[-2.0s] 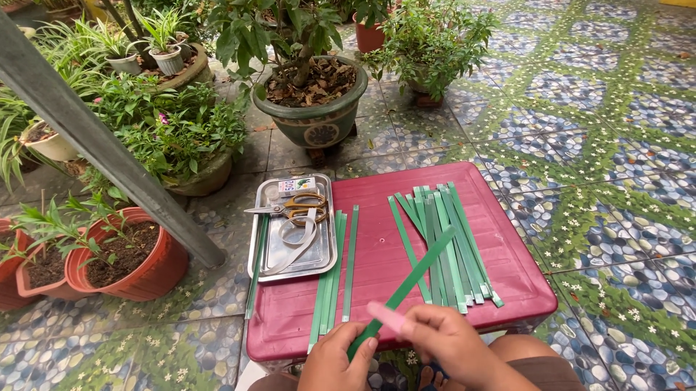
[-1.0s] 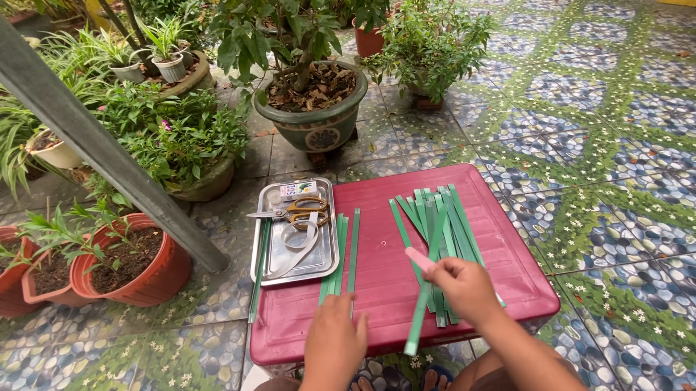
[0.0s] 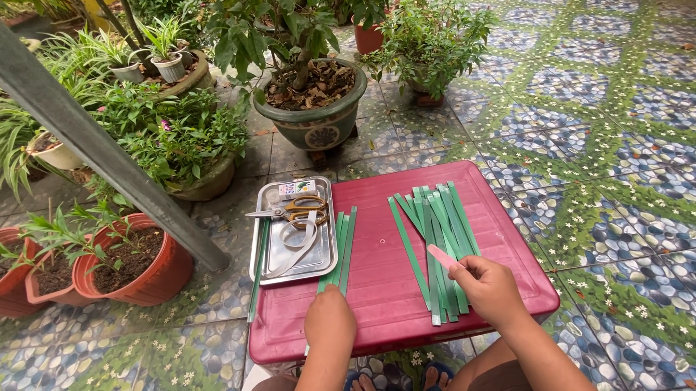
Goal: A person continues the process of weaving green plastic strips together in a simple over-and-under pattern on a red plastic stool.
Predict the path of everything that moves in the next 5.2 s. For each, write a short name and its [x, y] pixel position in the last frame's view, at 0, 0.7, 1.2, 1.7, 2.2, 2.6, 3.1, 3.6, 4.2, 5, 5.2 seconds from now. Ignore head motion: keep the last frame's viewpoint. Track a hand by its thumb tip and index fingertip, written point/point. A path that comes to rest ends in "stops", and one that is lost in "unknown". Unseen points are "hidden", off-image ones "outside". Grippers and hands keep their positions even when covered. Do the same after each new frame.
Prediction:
pink nail file: [443, 257] [435, 266] [387, 308] [431, 255] [465, 230] [399, 284] [400, 297] [475, 233] [458, 228] [392, 299] [438, 237]
green plastic strip: [347, 263] [364, 269] [395, 269] [397, 280] [403, 276] [406, 277] [412, 280] [390, 269] [399, 283] [410, 276] [397, 284]
left hand: [331, 311]/[336, 303] [352, 313]/[348, 309] [366, 331]/[375, 341] [361, 341]/[370, 352] [361, 337]/[370, 353] [365, 336]/[374, 351] [368, 342]/[375, 356] [339, 323]/[357, 346] [353, 339]/[358, 345] stops
right hand: [455, 267]/[452, 283] [445, 276]/[444, 292] [396, 313]/[412, 331] [437, 266]/[437, 290] [471, 245]/[459, 256] [407, 295]/[415, 315] [413, 309]/[407, 319] [487, 251]/[473, 259] [468, 245]/[455, 254] [403, 305]/[414, 325] [446, 253]/[439, 264]

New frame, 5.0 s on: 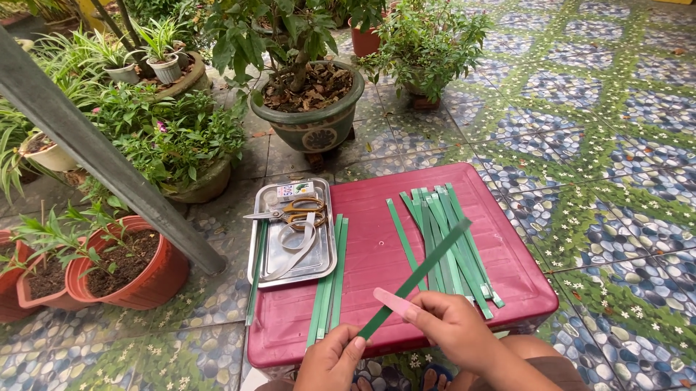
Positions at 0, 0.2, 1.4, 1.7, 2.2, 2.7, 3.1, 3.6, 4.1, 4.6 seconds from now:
pink nail file: [395, 303] [440, 241] [399, 348] [401, 283] [391, 314] [394, 316] [432, 259] [441, 252] [430, 259] [420, 216]
green plastic strip: [413, 280] [401, 288] [396, 347] [399, 308] [409, 288] [410, 291] [397, 291] [397, 288] [395, 292] [345, 246]
left hand: [361, 339]/[368, 347] [357, 340]/[363, 346] [373, 350]/[366, 350] [383, 336]/[387, 325] [381, 339]/[395, 343] [379, 341]/[391, 351] [369, 340]/[381, 352] [365, 339]/[378, 351] [368, 338]/[380, 348] [345, 269]/[362, 275]
right hand: [406, 309]/[417, 329] [447, 257]/[441, 268] [407, 350]/[411, 355] [408, 300]/[399, 310] [403, 322]/[416, 338] [402, 323]/[425, 340] [442, 274]/[435, 289] [445, 271]/[437, 285] [435, 277]/[430, 288] [428, 233]/[427, 243]

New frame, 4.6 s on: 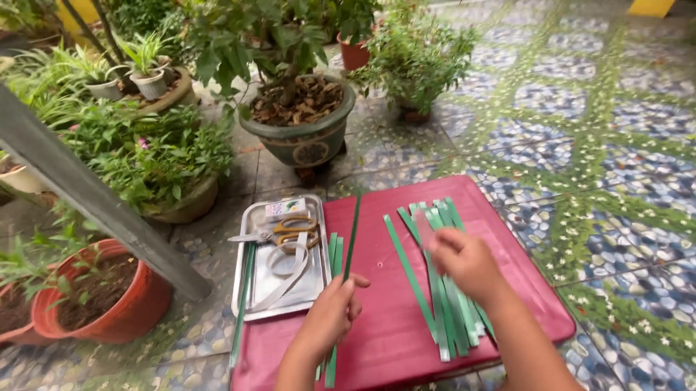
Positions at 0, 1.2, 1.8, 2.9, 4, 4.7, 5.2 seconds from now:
pink nail file: [424, 228] [386, 275] [381, 281] [405, 258] [431, 254] [420, 259] [394, 271]
green plastic strip: [349, 258] [395, 261] [394, 260] [401, 296] [456, 286] hidden hidden
light green plastic strip: [332, 277] [332, 277] [332, 277] [332, 277] [332, 277] [348, 285] [391, 275]
left hand: [349, 282]/[366, 288] [371, 297]/[383, 313] [372, 300]/[385, 315] [398, 308]/[400, 320] [322, 330]/[320, 318] [338, 314]/[340, 302] [368, 302]/[378, 314]
right hand: [432, 246]/[432, 256] [398, 278]/[409, 295] [392, 282]/[406, 300] [417, 260]/[401, 270] [439, 252]/[453, 269] [433, 258]/[444, 278] [404, 271]/[419, 294]

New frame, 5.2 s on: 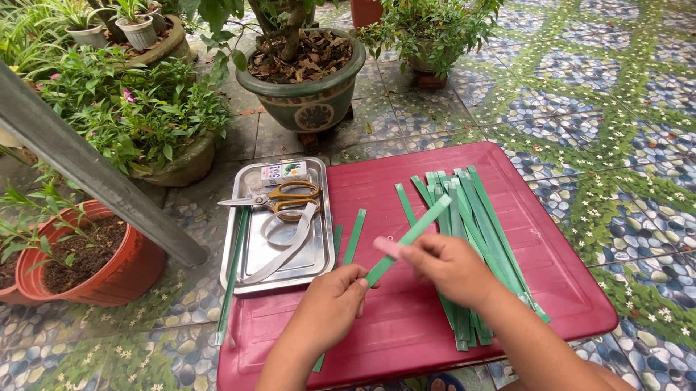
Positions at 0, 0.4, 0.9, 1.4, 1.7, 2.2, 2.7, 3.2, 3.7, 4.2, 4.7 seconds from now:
pink nail file: [391, 249] [423, 217] [454, 198] [430, 211] [407, 223] [465, 189] [382, 257] [428, 210] [449, 199] [448, 200] [454, 195]
left hand: [364, 282]/[374, 294] [354, 278]/[371, 288] [354, 281]/[367, 291] [358, 281]/[369, 293] [350, 278]/[364, 288] [364, 284]/[364, 295] [361, 276]/[377, 291] [358, 276]/[374, 288] [358, 276]/[373, 291] [360, 277]/[374, 295] [364, 278]/[380, 295]
right hand: [402, 250]/[418, 273] [432, 223]/[436, 241] [467, 202]/[465, 225] [441, 211]/[444, 237] [417, 227]/[427, 250] [481, 194]/[475, 214] [393, 257]/[408, 277] [439, 217]/[436, 234] [464, 203]/[456, 221] [460, 202]/[453, 219] [466, 201]/[456, 220]

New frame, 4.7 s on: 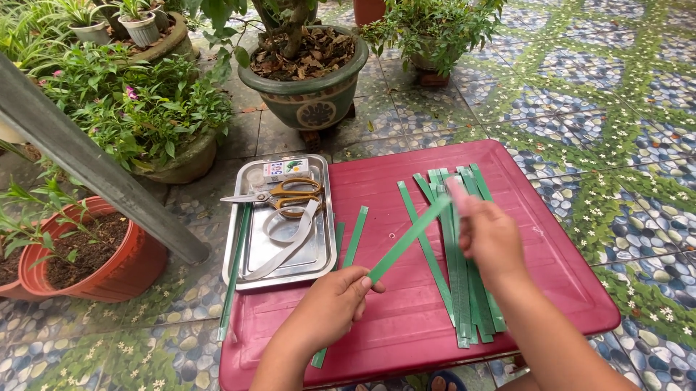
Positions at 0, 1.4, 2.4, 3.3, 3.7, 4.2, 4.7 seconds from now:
pink nail file: [458, 193] [389, 242] [426, 212] [431, 212] [378, 265] [459, 192] [386, 264]
light green plastic strip: [400, 248] [396, 268] [400, 236] [399, 242] [403, 236] [389, 229] [404, 235]
left hand: [366, 277]/[382, 294] [411, 281]/[393, 257] [365, 276]/[380, 282] [366, 278]/[376, 286] [368, 275]/[375, 287] [362, 275]/[380, 278] [372, 283]/[381, 288]
right hand: [470, 200]/[459, 219] [405, 243]/[407, 264] [430, 221]/[440, 241] [441, 226]/[445, 237] [384, 269]/[402, 280] [467, 204]/[471, 221] [393, 268]/[411, 277]

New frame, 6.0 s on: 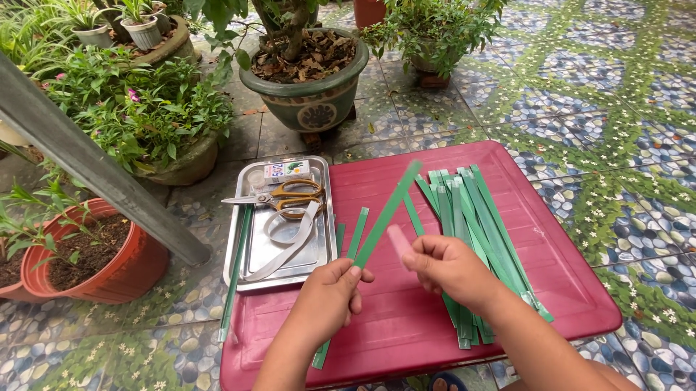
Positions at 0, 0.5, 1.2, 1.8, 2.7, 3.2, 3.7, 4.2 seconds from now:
pink nail file: [400, 243] [467, 192] [412, 232] [424, 231] [442, 223] [383, 266] [469, 194] [455, 203]
light green plastic strip: [375, 235] [394, 244] [372, 257] [440, 256] [483, 246] stops
green plastic strip: [344, 283] [344, 283] [344, 283] [344, 283] [361, 280] [405, 236] [398, 239] [400, 240]
left hand: [356, 268]/[371, 283] [361, 280]/[374, 299] [360, 277]/[378, 289] [368, 286]/[354, 281] [354, 307]/[350, 306] [368, 277]/[371, 281] [358, 277]/[367, 286] [360, 277]/[370, 290]
right hand: [404, 259]/[418, 270] [464, 203]/[467, 219] [413, 245]/[414, 258] [428, 242]/[436, 254] [445, 234]/[454, 245] [388, 273]/[398, 285] [473, 205]/[472, 217] [451, 200]/[461, 228]

